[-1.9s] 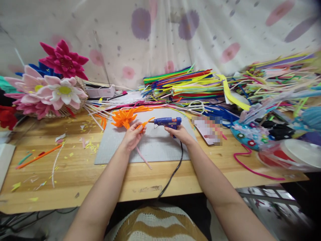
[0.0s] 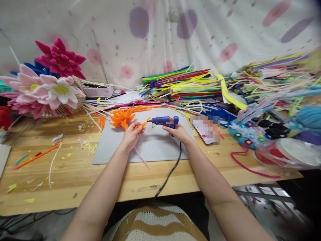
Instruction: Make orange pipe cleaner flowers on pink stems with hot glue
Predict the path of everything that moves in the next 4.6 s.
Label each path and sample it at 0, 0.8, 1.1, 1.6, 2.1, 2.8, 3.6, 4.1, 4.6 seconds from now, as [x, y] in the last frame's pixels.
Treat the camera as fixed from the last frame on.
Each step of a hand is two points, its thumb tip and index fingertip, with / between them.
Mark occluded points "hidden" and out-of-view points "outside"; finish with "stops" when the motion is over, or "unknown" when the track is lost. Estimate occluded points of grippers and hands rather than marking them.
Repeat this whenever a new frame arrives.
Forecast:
blue hot glue gun: [168, 121] [167, 123] [167, 123] [166, 122] [168, 122] [173, 119] stops
orange pipe cleaner petal: [144, 124] [143, 124] [143, 124] [143, 124] [143, 124] [142, 123] [129, 120] [90, 117] [104, 121]
left hand: [144, 126]/[141, 124] [144, 126]/[140, 124] [144, 126]/[140, 124] [144, 126]/[141, 124] [144, 125]/[140, 124] [141, 126]/[139, 123] [133, 124]/[127, 120] [96, 119]/[92, 113] [111, 122]/[110, 121]
right hand: [161, 127]/[163, 127] [161, 128]/[163, 128] [161, 128]/[164, 128] [160, 128]/[162, 128] [161, 127]/[163, 128] [166, 124]/[167, 126] [174, 120]/[184, 115] [137, 127]/[137, 130] [123, 125]/[122, 127]

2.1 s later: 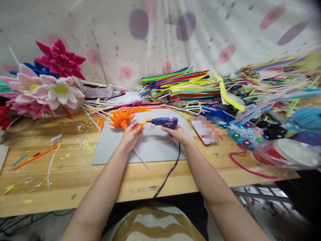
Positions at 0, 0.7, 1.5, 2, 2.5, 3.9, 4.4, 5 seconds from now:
blue hot glue gun: [167, 123] [172, 120] stops
orange pipe cleaner petal: [142, 125] [141, 123] [129, 121] [90, 118] [104, 121] [118, 117] [118, 117] hidden
left hand: [143, 126]/[140, 124] [141, 126]/[138, 123] [132, 124]/[126, 121] [95, 119]/[92, 113] [110, 123]/[110, 121] [121, 118]/[120, 116] [122, 119]/[120, 118] [110, 119]/[107, 117]
right hand: [161, 128]/[162, 128] [165, 124]/[167, 126] [173, 121]/[183, 116] [136, 127]/[137, 130] [122, 126]/[122, 128] [127, 127]/[126, 127] [124, 122]/[124, 128] [121, 119]/[123, 122]

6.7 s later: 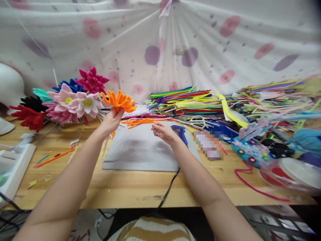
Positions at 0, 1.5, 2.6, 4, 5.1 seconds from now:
orange flower on pink stem: [118, 105] [125, 127] [139, 131] [140, 132] [147, 129]
left hand: [125, 109]/[124, 111] [124, 132]/[124, 135] [145, 133]/[141, 138] [142, 131]/[143, 136] [146, 131]/[151, 135]
right hand: [153, 126]/[154, 127] [141, 136]/[139, 142] [153, 129]/[157, 129] [143, 131]/[147, 140] [147, 129]/[151, 133]

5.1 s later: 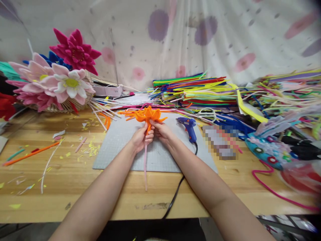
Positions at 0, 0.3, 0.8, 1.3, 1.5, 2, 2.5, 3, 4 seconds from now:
left hand: [147, 123]/[153, 128] [149, 125]/[152, 128] [150, 126]/[152, 130] [151, 127]/[156, 128] [152, 126]/[154, 129] [150, 127]/[147, 129] [150, 126]/[151, 129] [152, 129]/[156, 130] [152, 131]/[160, 131]
right hand: [149, 120]/[153, 126] [150, 118]/[147, 124] [150, 119]/[148, 124] [152, 119]/[150, 124] [151, 118]/[149, 124] stops

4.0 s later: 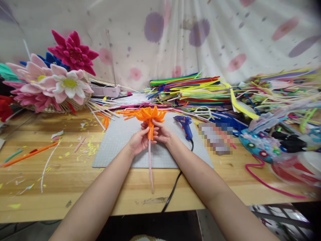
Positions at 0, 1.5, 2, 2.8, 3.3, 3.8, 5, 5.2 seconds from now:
left hand: [150, 129]/[158, 129] [147, 126]/[150, 127] [151, 128]/[154, 129] [148, 127]/[155, 125] [150, 128]/[152, 129] [149, 128]/[152, 128] [150, 130]/[148, 130] [151, 130]/[150, 130]
right hand: [151, 119]/[145, 122] [150, 116]/[144, 120] [150, 119]/[147, 119] [150, 118]/[145, 118] [148, 118]/[145, 121] [147, 119]/[143, 122] [155, 114]/[152, 117] [155, 115]/[152, 117]

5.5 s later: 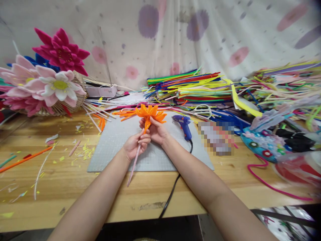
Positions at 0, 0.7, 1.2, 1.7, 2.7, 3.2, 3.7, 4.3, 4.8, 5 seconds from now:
orange flower on pink stem: [148, 119] [146, 120] [149, 120] [147, 120] [148, 121] [144, 120] [139, 121] [136, 119] [114, 109] [125, 101]
right hand: [148, 117]/[145, 118] [146, 118]/[143, 122] [146, 119]/[144, 123] [148, 118]/[144, 121] [147, 117]/[145, 124] [142, 123]/[139, 127] [138, 122]/[140, 128] [134, 127]/[138, 135] [138, 126]/[140, 131] [145, 123]/[146, 127]

